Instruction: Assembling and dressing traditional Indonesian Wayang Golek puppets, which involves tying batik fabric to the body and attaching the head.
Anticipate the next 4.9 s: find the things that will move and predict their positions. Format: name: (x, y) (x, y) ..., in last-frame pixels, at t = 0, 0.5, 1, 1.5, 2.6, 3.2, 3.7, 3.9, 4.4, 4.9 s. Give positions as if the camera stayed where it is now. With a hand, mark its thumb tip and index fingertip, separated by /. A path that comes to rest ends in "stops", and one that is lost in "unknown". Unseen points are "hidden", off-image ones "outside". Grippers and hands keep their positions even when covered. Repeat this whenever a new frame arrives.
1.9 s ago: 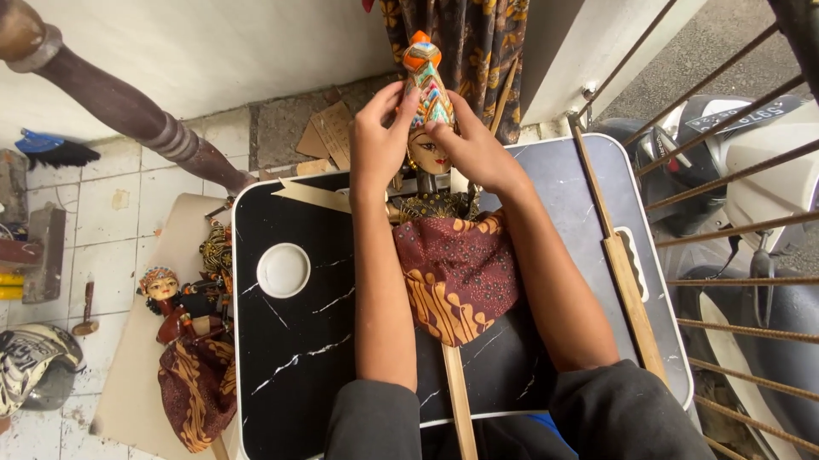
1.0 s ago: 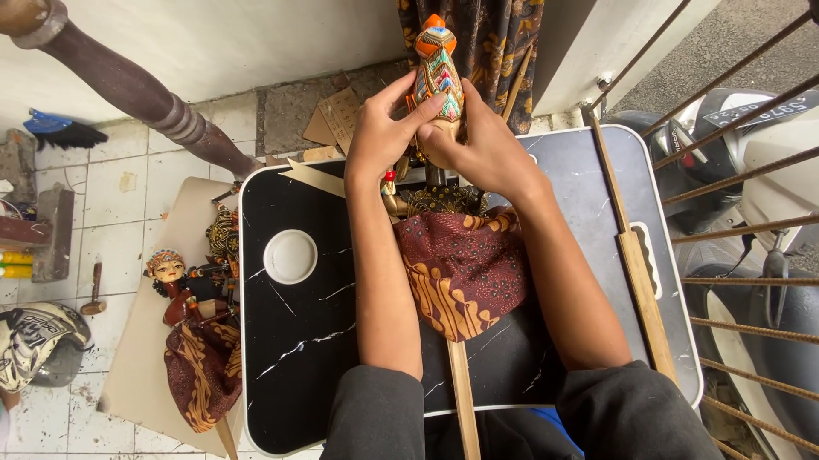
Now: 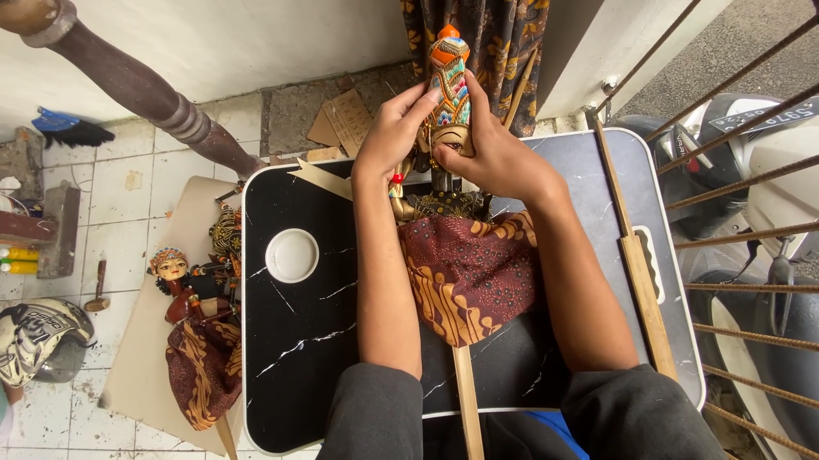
left hand: (438, 92)/(450, 80) (439, 84)/(450, 97) (434, 84)/(422, 72) (443, 81)/(420, 60) (433, 98)/(418, 61) (432, 89)/(417, 56) (430, 95)/(413, 66) (433, 100)/(420, 69) (428, 99)/(424, 79) (432, 92)/(411, 80)
right hand: (438, 149)/(462, 72) (437, 146)/(458, 69) (434, 149)/(453, 77) (424, 157)/(442, 78) (418, 174)/(446, 104) (422, 151)/(448, 90) (422, 158)/(454, 91) (431, 154)/(450, 86) (446, 150)/(463, 83) (434, 150)/(453, 86)

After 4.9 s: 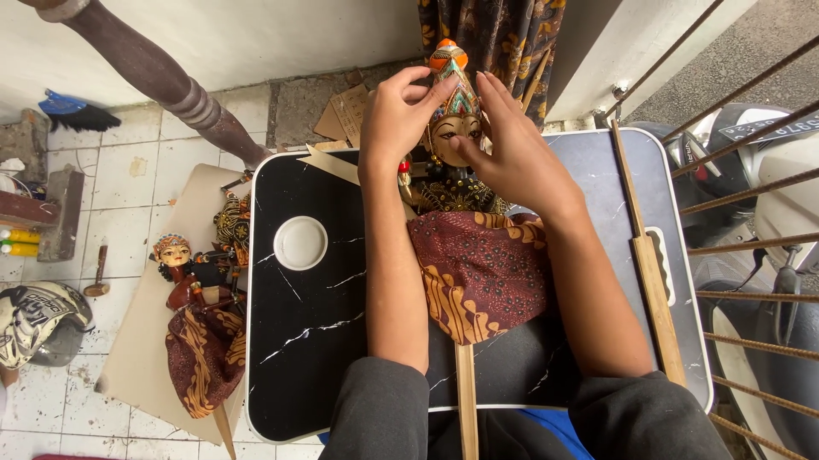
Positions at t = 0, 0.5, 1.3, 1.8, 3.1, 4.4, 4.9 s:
large wayang golek puppet with orange-tipped crown and batik skirt: (463, 218) (464, 217) (462, 215) (466, 214) (458, 247) (458, 256) (462, 255)
left hand: (456, 79)/(432, 68) (453, 80)/(436, 61) (439, 70)/(430, 60) (442, 73)/(435, 64) (437, 88)/(424, 56) (441, 98)/(433, 51) (439, 99)/(435, 51)
right hand: (455, 139)/(477, 75) (452, 144)/(462, 91) (437, 161)/(458, 73) (437, 158)/(464, 75) (426, 197)/(449, 113) (474, 117)/(493, 70) (450, 146)/(444, 109)

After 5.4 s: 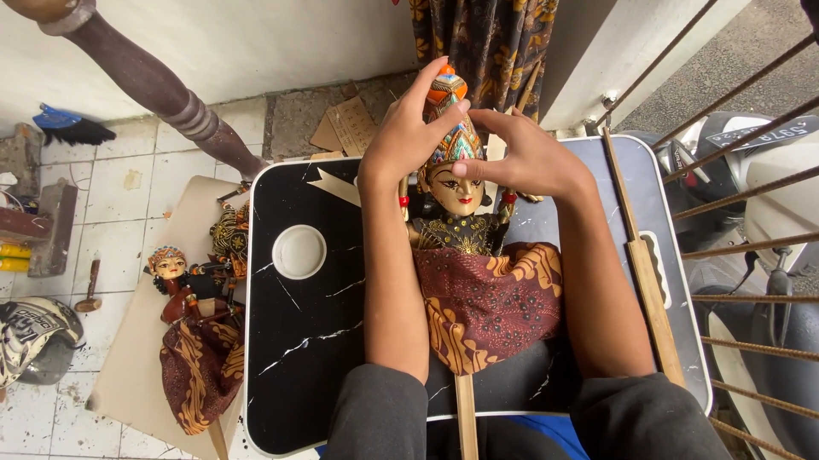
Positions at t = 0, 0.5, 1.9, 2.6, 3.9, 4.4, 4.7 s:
large wayang golek puppet with orange-tipped crown and batik skirt: (468, 258) (472, 273) (470, 257) (473, 253) (467, 240) stops
left hand: (463, 102)/(447, 58) (466, 119)/(458, 77) (462, 94)/(460, 76) (466, 101)/(462, 73) (440, 111)/(404, 48) (437, 108)/(413, 71) (444, 104)/(413, 80)
right hand: (453, 169)/(466, 111) (445, 187)/(469, 143) (453, 167)/(468, 106) (477, 195)/(472, 137) (487, 158)/(506, 171) (482, 164)/(511, 170) (490, 164)/(499, 171)

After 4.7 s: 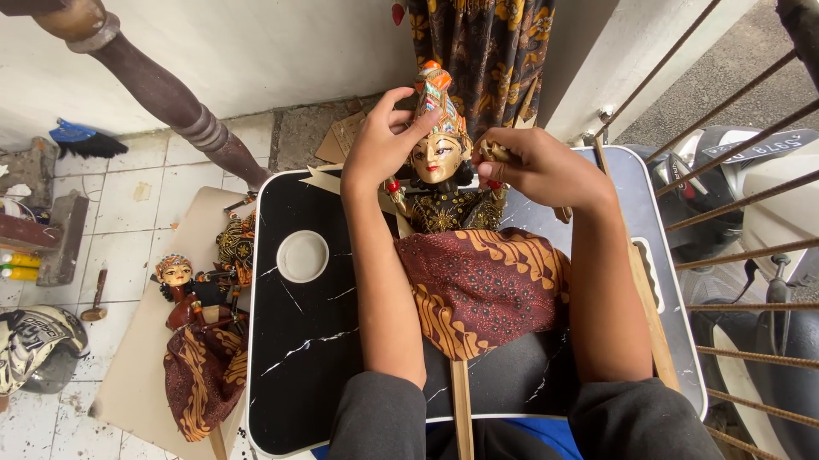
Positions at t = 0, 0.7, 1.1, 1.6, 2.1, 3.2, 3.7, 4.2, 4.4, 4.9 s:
large wayang golek puppet with orange-tipped crown and batik skirt: (462, 238) (457, 217) (455, 207) (462, 215) (462, 213) (457, 233) (458, 252) (456, 249) (457, 241) (452, 251)
left hand: (437, 113)/(410, 91) (402, 91)/(387, 70) (419, 110)/(385, 90) (433, 126)/(405, 106) (441, 140)/(422, 126) (463, 171)/(462, 147) (441, 312)/(442, 291) (435, 331)/(440, 297) (433, 341)/(452, 287) (448, 354)/(449, 346)
right hand: (481, 168)/(490, 174) (484, 152)/(478, 138) (476, 137)/(472, 124) (474, 156)/(476, 146) (485, 159)/(485, 137) (484, 259)/(473, 226) (479, 334)/(473, 283) (483, 358)/(490, 345) (497, 335)/(480, 275) (473, 391)/(472, 366)

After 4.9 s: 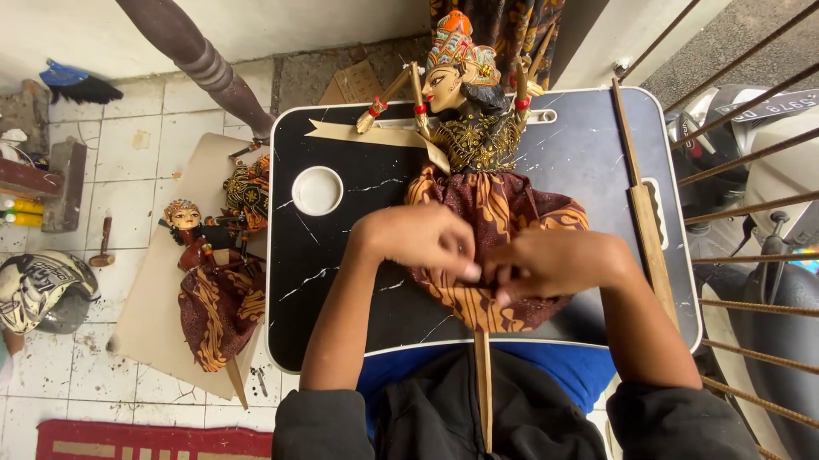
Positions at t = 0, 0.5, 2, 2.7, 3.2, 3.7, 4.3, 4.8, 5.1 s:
large wayang golek puppet with orange-tipped crown and batik skirt: (479, 176) (475, 174) (508, 20) (487, 79) (489, 103) (485, 98) (452, 79) (454, 79) (459, 81)
left hand: (472, 271)/(470, 268) (475, 152)/(449, 168) (420, 68)/(435, 56) (371, 136)/(392, 128) (369, 121)/(373, 109) (469, 8)/(448, 18) outside outside outside
right hand: (494, 306)/(491, 288) (468, 163)/(499, 176) (528, 18)/outside (535, 83)/(532, 60) (528, 97)/(531, 93) (495, 81)/(502, 44) (515, 199)/(484, 169) (567, 177)/(532, 71) (778, 53)/(813, 34)

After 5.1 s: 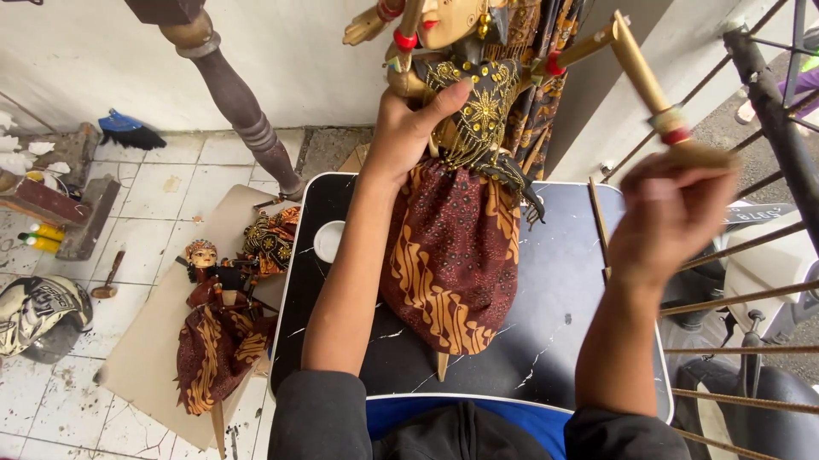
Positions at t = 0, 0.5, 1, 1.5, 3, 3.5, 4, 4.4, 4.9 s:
large wayang golek puppet with orange-tipped crown and batik skirt: (463, 169) (458, 172) (448, 167) (453, 170) (464, 170) (437, 179) (304, 199) (168, 252) outside
left hand: (464, 95)/(443, 109) (445, 95)/(446, 93) (433, 91)/(418, 117) (439, 93)/(416, 124) (448, 91)/(423, 122) (425, 89)/(425, 102) (238, 97)/(250, 140) (30, 175)/(17, 116) outside
right hand: (656, 174)/(674, 166) (491, 227)/(512, 213) (451, 293)/(433, 279) (462, 286)/(451, 275) (503, 214)/(523, 198) (473, 166)/(462, 119) (343, 96)/(363, 31) (167, 138)/(177, 117) outside

